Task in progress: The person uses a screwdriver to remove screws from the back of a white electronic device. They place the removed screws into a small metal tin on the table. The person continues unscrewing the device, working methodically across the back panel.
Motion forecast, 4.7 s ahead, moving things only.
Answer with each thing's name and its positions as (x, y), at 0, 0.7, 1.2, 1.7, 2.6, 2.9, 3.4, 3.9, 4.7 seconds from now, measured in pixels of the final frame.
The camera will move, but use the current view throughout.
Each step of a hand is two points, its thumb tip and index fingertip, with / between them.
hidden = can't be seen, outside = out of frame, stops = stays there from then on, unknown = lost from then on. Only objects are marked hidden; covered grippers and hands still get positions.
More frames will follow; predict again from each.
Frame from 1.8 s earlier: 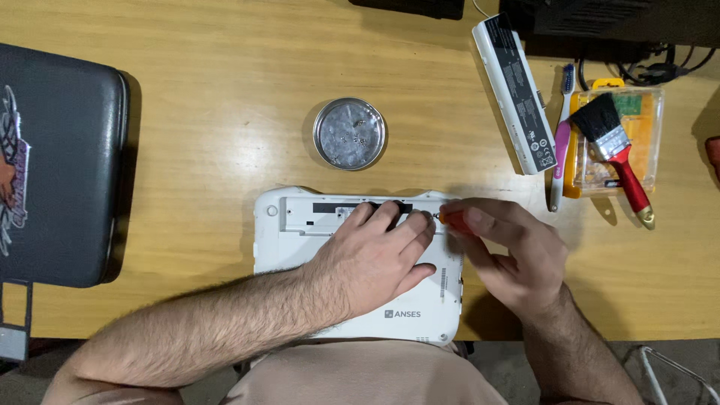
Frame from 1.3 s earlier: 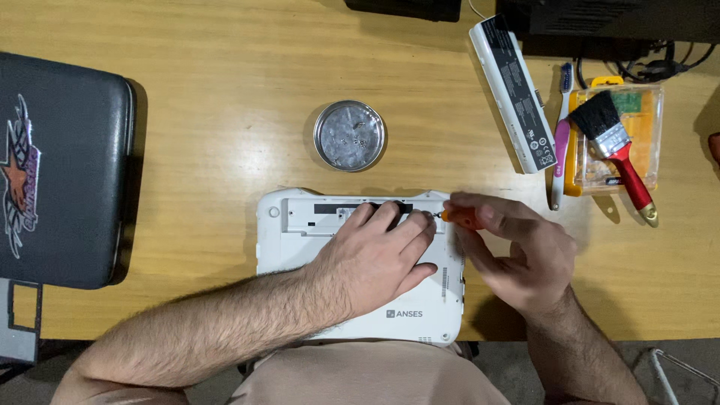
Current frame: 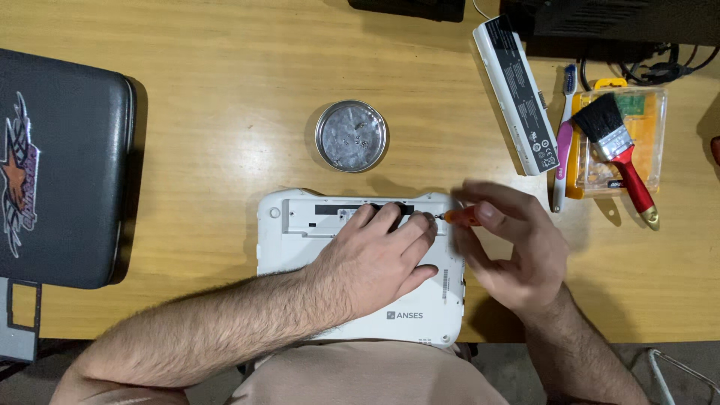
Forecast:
orange and red screwdriver: (462, 216) (463, 220) (463, 216) (438, 210) (374, 132) (373, 133) (382, 129) (388, 121) (327, 187)
left hand: (434, 271)/(420, 235) (433, 271)/(419, 237) (431, 272)/(420, 236) (299, 204)/(297, 184) (295, 186)/(302, 181) (280, 181)/(288, 180) (279, 187)/(281, 191) (285, 191)/(283, 195) (284, 233)/(292, 192)
right hand: (455, 223)/(482, 203) (455, 227)/(483, 218) (455, 221)/(457, 211) (432, 216)/(448, 194) (364, 138)/(385, 120) (364, 139)/(382, 120) (374, 136)/(400, 112) (378, 127)/(399, 104) (329, 196)/(340, 167)

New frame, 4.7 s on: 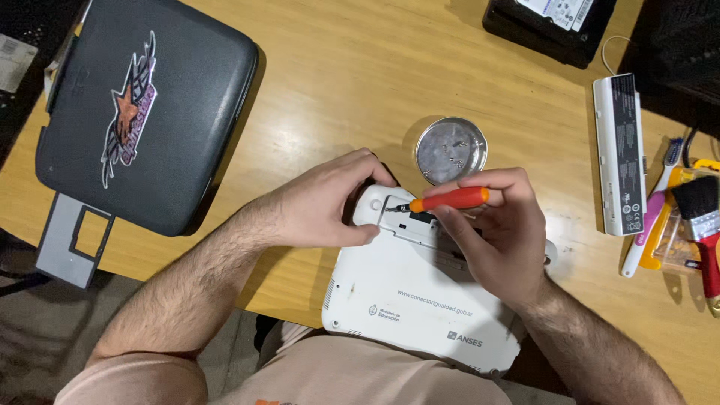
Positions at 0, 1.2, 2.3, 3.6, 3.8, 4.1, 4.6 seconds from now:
orange and red screwdriver: (443, 200) (444, 197) (456, 198) (428, 212) (412, 217) (394, 216) (391, 209)
left hand: (371, 230)/(388, 192) (376, 226)/(387, 191) (390, 211)/(386, 212) (370, 231)/(390, 191) (368, 230)/(389, 189) (367, 229)/(385, 191) (368, 226)/(390, 187)
right hand: (441, 209)/(466, 185) (436, 206)/(462, 184) (447, 202)/(477, 187) (422, 218)/(444, 193) (406, 227)/(400, 213) (397, 227)/(378, 210) (398, 217)/(386, 205)

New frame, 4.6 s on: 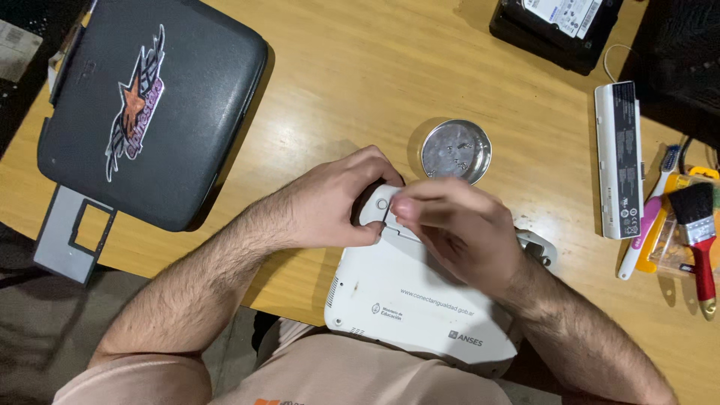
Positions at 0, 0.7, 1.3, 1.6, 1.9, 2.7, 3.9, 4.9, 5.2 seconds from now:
right hand: (406, 217)/(397, 204) (400, 219)/(421, 207) (404, 213)/(418, 206) (402, 216)/(418, 206) (403, 224)/(418, 214) (403, 215)/(407, 198) (408, 212)/(418, 199) (407, 220)/(414, 211) (402, 219)/(409, 211)

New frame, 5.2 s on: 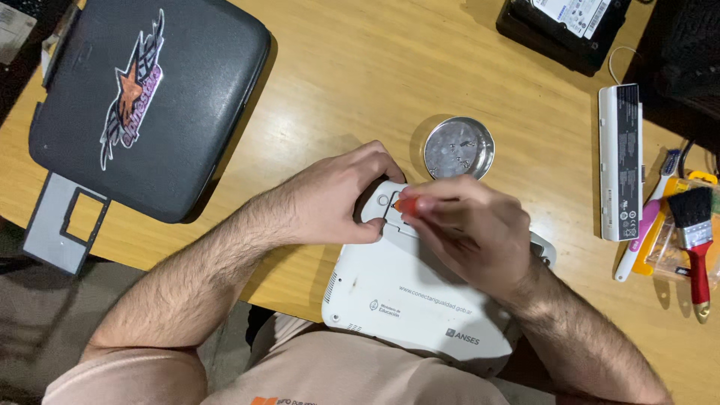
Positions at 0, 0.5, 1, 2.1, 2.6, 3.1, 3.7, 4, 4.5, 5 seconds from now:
orange and red screwdriver: (409, 206) (473, 181) (594, 219) (556, 140) (531, 151) (561, 152) (563, 228) (563, 231) (566, 236) (568, 238)
left hand: (377, 227)/(395, 184) (375, 224)/(398, 184) (402, 204)/(407, 184) (473, 311)/(490, 248) (477, 309)/(491, 247) (483, 303)/(484, 260) (488, 249)/(483, 242) (487, 244)/(488, 240) stops
right hand: (406, 216)/(414, 208) (468, 194)/(504, 143) (619, 210)/(617, 191) (549, 143)/(576, 110) (515, 155)/(551, 140) (554, 152)/(588, 141) (560, 231)/(588, 219) (560, 235)/(591, 220) (561, 238)/(598, 225) (563, 239)/(600, 227)

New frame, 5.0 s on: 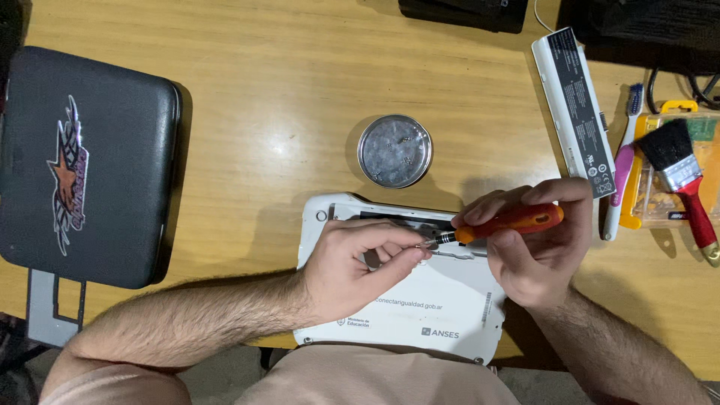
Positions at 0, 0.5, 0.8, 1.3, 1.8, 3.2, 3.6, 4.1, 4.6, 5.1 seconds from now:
orange and red screwdriver: (503, 224) (507, 227) (506, 228) (528, 232) (492, 229) (501, 251) (504, 237) (451, 182) (446, 186) (469, 181)
left hand: (423, 252)/(426, 247) (428, 263)/(420, 256) (427, 263)/(423, 255) (434, 293)/(430, 262) (439, 296)/(428, 243) (423, 246)/(419, 250) (393, 185)/(382, 165) (384, 184)/(381, 127) (383, 185)/(381, 130) (403, 193)/(399, 158)
right hand: (496, 226)/(533, 205) (502, 232)/(532, 204) (501, 232)/(533, 205) (516, 227)/(557, 211) (477, 233)/(520, 215) (487, 258)/(537, 239) (493, 241)/(539, 222) (441, 189)/(467, 165) (437, 192)/(445, 169) (461, 187)/(501, 172)

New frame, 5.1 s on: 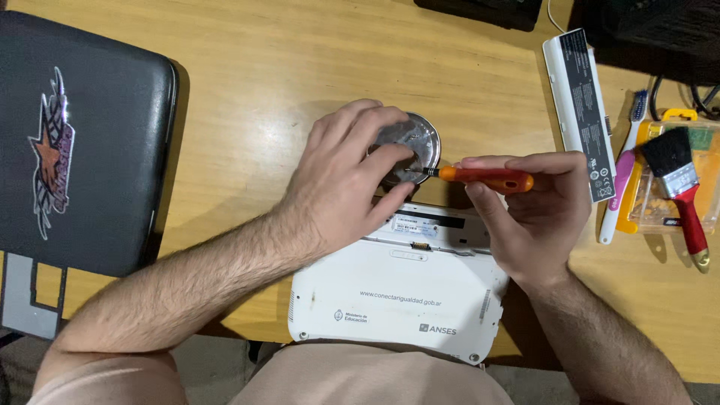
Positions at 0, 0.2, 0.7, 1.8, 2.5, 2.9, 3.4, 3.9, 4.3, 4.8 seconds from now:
orange and red screwdriver: (479, 178) (482, 179) (486, 178) (484, 181) (507, 235) (492, 238) (489, 240) (478, 236) (468, 241) (471, 238)
left hand: (410, 187)/(408, 151) (408, 179)/(404, 163) (404, 178)/(406, 156) (407, 175)/(404, 169) (439, 272)/(424, 239) (444, 282)/(425, 238) (443, 280)/(425, 238) (439, 284)/(425, 242) stops
right hand: (471, 183)/(514, 170) (475, 183)/(518, 171) (478, 182)/(522, 171) (475, 185)/(521, 173) (494, 241)/(541, 226) (475, 240)/(527, 230) (470, 241)/(519, 230) (462, 246)/(508, 230) (470, 247)/(481, 232) (463, 243)/(486, 238)

